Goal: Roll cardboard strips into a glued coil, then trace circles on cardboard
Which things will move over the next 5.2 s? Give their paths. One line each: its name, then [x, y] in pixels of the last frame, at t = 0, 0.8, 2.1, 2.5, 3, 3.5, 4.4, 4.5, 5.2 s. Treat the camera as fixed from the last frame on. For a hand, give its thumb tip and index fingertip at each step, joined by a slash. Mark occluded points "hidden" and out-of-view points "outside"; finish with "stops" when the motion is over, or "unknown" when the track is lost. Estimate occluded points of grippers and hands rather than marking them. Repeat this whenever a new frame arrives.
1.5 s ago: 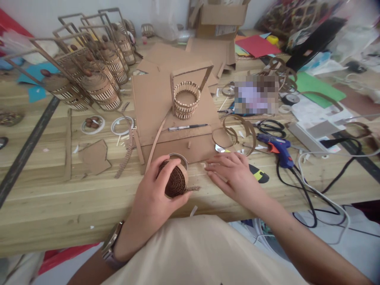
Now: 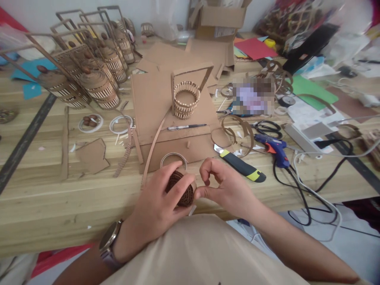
coiled cardboard disc: [182, 188] [182, 179] [163, 179] [154, 185] [163, 180] [175, 169] [175, 164] [174, 164] [176, 166]
blue hot glue gun: [274, 148] [274, 148] [274, 148] [274, 148] [274, 148] [289, 147] [265, 165] [251, 173] [238, 176]
left hand: [189, 195]/[192, 177] [179, 195]/[162, 148] [177, 194]/[160, 156] [163, 194]/[164, 179] [169, 188]/[172, 174] [182, 178]/[180, 160] [183, 174]/[186, 159] [183, 174]/[186, 160] [182, 178]/[188, 165]
right hand: [187, 187]/[207, 182] [192, 186]/[201, 190] [180, 188]/[174, 188] [175, 193]/[165, 199] [223, 171]/[223, 168] [285, 156]/[289, 159] [250, 177]/[244, 176] [235, 185]/[229, 181] [228, 188]/[228, 192]

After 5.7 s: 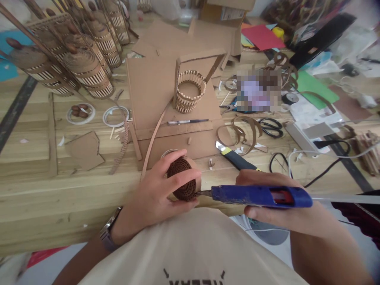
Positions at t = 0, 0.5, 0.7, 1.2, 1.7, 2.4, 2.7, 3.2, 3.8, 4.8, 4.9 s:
coiled cardboard disc: [184, 178] [184, 181] [184, 182] [185, 182] [185, 182] [185, 184] [186, 185] [185, 188] [183, 184] [178, 179] [178, 179]
blue hot glue gun: [259, 196] [270, 220] [272, 221] [271, 217] [271, 215] [273, 211] [267, 205] [252, 199] [247, 198] [233, 194] [228, 194]
left hand: [193, 195]/[199, 174] [194, 199]/[199, 177] [195, 198]/[199, 177] [196, 198]/[199, 175] [197, 200]/[200, 175] [198, 205]/[202, 180] [199, 209]/[204, 182] [193, 208]/[203, 184] [182, 197]/[190, 178] [168, 168]/[176, 157] [167, 167]/[176, 157]
right hand: [243, 212]/[252, 208] [249, 228]/[244, 216] [247, 229]/[247, 216] [246, 225]/[249, 214] [245, 223]/[253, 214] [252, 228]/[258, 215] [256, 230]/[250, 215] [246, 226]/[240, 210] [241, 222]/[231, 209] [220, 210]/[215, 203] [215, 210]/[216, 205]

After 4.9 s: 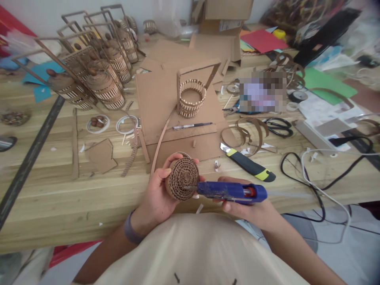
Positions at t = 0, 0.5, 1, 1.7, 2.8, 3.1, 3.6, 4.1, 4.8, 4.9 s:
coiled cardboard disc: [183, 178] [180, 176] [178, 167] [186, 163] [199, 173] [199, 182] [196, 172] [195, 168] [191, 168] [190, 168]
blue hot glue gun: [232, 192] [254, 175] [225, 165] [218, 166] [221, 158] [216, 157] [217, 158] [212, 163] [236, 174] [232, 175]
left hand: [173, 168]/[180, 158] [170, 163]/[177, 157] [167, 153]/[169, 151] [172, 150]/[181, 154] [203, 210]/[194, 140] [199, 212]/[194, 140] [201, 183]/[190, 141] [206, 185]/[198, 150] [198, 175]/[193, 149] [198, 174]/[192, 150]
right hand: [219, 207]/[221, 204] [233, 184]/[232, 180] [195, 178]/[205, 166] [193, 170]/[200, 164] [205, 161]/[207, 158] [202, 167]/[203, 160] [203, 162]/[204, 161] [199, 167]/[201, 165] [202, 175]/[215, 170] [202, 175]/[210, 169]

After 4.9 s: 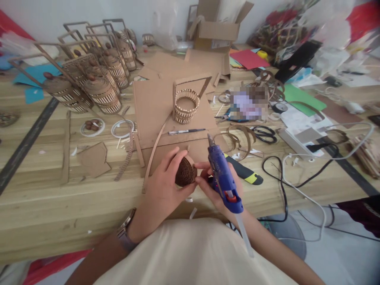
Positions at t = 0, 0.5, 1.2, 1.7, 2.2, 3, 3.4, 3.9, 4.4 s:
coiled cardboard disc: [185, 171] [185, 173] [186, 175] [186, 173] [181, 174] [185, 180] [185, 182] [186, 186] [186, 187]
blue hot glue gun: [223, 177] [214, 170] [217, 170] [223, 170] [253, 173] [242, 189] [243, 191] [245, 195] [246, 195]
left hand: [192, 177]/[187, 153] [189, 180]/[188, 156] [190, 180]/[191, 158] [189, 178]/[191, 157] [182, 176]/[189, 159] [184, 187]/[196, 172] [184, 189]/[199, 175] [185, 192]/[199, 178] [192, 197]/[197, 175]
right hand: [196, 178]/[203, 171] [195, 179]/[200, 170] [194, 180]/[203, 175] [196, 178]/[209, 174] [230, 178]/[226, 179] [231, 203]/[238, 210] [231, 205]/[227, 202] [237, 211]/[238, 202] [238, 211]/[242, 207]

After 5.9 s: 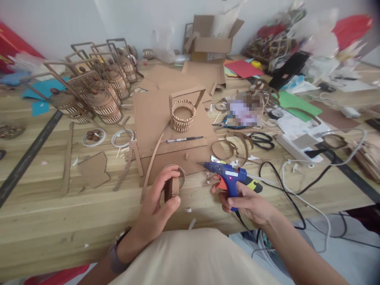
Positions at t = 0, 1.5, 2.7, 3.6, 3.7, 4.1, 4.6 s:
coiled cardboard disc: [172, 189] [158, 179] [179, 165] [175, 162] stops
blue hot glue gun: [228, 176] [207, 165] [215, 159] [214, 164] [214, 164] [214, 166] [210, 169]
white ring: [174, 177] [157, 156] [149, 151] stops
small brown bead: hidden hidden hidden hidden [92, 136] [139, 156] [170, 163]
left hand: [174, 194]/[180, 177] [163, 182]/[168, 173] [191, 169]/[189, 157] unknown
right hand: [227, 200]/[215, 183] [201, 177]/[196, 169] [211, 166]/[205, 163] unknown

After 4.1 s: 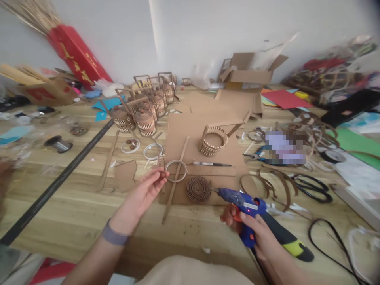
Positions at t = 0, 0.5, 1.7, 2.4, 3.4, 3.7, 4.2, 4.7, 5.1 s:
blue hot glue gun: [245, 207] [240, 210] [235, 219] [235, 218] [234, 219] [235, 220] [239, 222] [262, 207] [332, 220]
small brown bead: [166, 173] [195, 189] [192, 193] [191, 194] [191, 195] [191, 196] [190, 195] [189, 188] [197, 187]
left hand: [162, 173]/[162, 170] [195, 192]/[193, 184] [193, 193]/[189, 189] [192, 195]/[189, 190] [191, 194]/[187, 190] [192, 195]/[189, 191] [190, 193]/[186, 190] [188, 190]/[184, 187] [199, 193]/[202, 190]
right hand: [238, 210]/[232, 214] [230, 214]/[224, 218] [220, 222]/[225, 234] [220, 218]/[228, 234] [219, 219]/[223, 229] [220, 221]/[222, 231] [226, 228]/[222, 232] [245, 236]/[240, 203] [307, 234]/[308, 221]

